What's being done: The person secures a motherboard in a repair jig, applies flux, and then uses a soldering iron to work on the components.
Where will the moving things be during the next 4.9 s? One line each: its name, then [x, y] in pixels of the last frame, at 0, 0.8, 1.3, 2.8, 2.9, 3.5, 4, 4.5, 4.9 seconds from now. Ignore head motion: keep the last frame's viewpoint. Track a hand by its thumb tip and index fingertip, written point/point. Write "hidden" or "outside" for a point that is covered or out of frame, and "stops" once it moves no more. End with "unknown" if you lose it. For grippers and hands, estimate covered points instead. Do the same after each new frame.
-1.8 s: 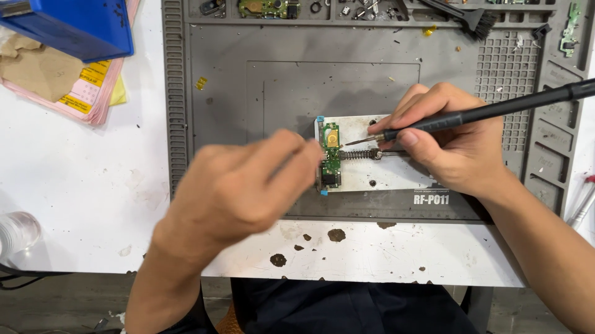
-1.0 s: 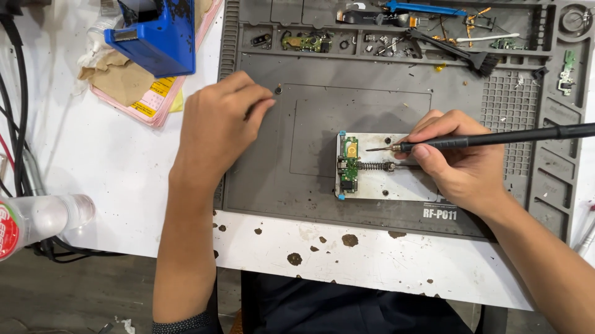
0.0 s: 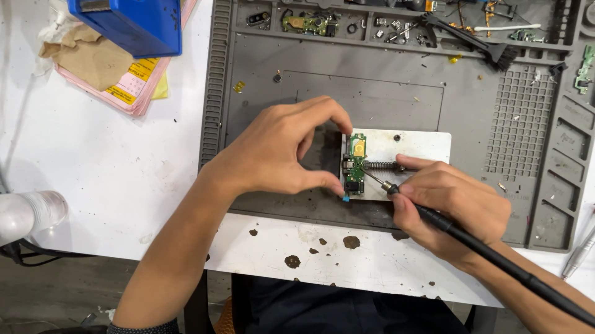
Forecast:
black soldering iron: [467, 238] [451, 238] [450, 233] [451, 232] [454, 227] stops
left hand: [346, 199]/[344, 140] [359, 210]/[356, 132] stops
right hand: [398, 196]/[413, 202] [380, 191]/[395, 197] [380, 191]/[395, 197] [380, 187]/[398, 196] [382, 186]/[402, 196] stops

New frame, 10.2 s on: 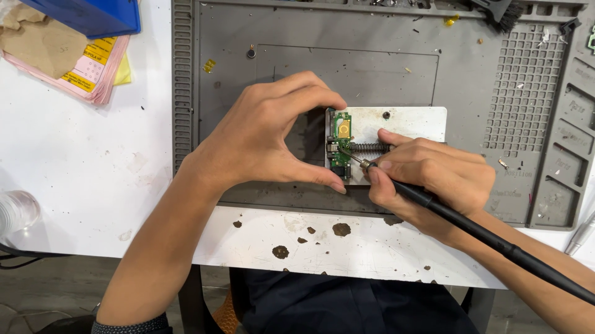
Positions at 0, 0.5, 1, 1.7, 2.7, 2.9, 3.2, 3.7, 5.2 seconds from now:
black soldering iron: [450, 214] [454, 213] [457, 209] [457, 195] [446, 199] [446, 201] stops
left hand: [345, 196]/[342, 109] [346, 196]/[341, 110] [346, 195]/[341, 109] [326, 188]/[339, 90] [336, 188]/[335, 106] stops
right hand: [370, 169]/[391, 181] [372, 170]/[396, 181] [375, 173]/[392, 170] [387, 192]/[388, 165] [378, 180]/[379, 170] stops

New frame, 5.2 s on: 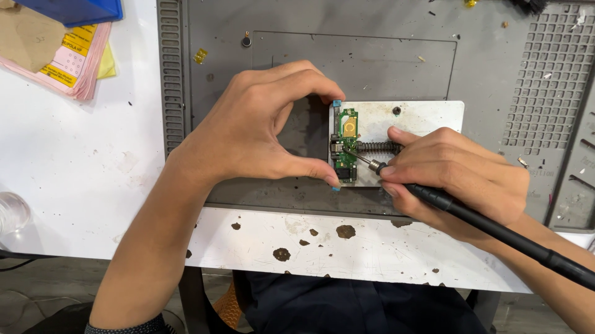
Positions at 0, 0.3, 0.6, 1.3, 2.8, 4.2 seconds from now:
black soldering iron: [467, 214] [465, 216] [464, 220] [462, 222] [478, 169] [485, 172]
right hand: [387, 182]/[391, 176] [384, 180]/[389, 175] [381, 182]/[389, 178] [379, 183]/[386, 179] [396, 160]/[401, 152] [398, 163]/[404, 157]

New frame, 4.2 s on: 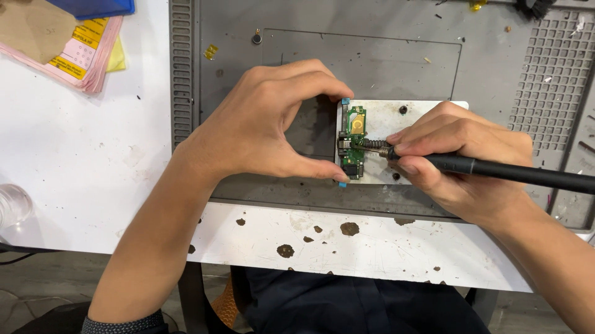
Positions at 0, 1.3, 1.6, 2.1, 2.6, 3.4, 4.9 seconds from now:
black soldering iron: [487, 168] [480, 201] [473, 215] [462, 217] [443, 231] [463, 203] outside
right hand: [402, 159]/[408, 153] [389, 173]/[395, 165] [386, 181]/[393, 172] [388, 184]/[392, 172] [377, 190]/[385, 177] [389, 177]/[395, 166] [560, 14]/[583, 29]

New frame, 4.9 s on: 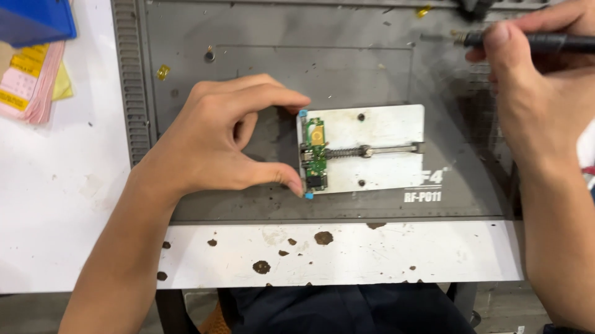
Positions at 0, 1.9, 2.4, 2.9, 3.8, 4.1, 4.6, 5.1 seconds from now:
black soldering iron: [558, 43] hidden [526, 161] [450, 183] [420, 215] [423, 208] [429, 190] [421, 215]
left hand: [306, 193]/[306, 106] [308, 181]/[309, 111] [311, 212]/[309, 115] [317, 210]/[306, 112] stops

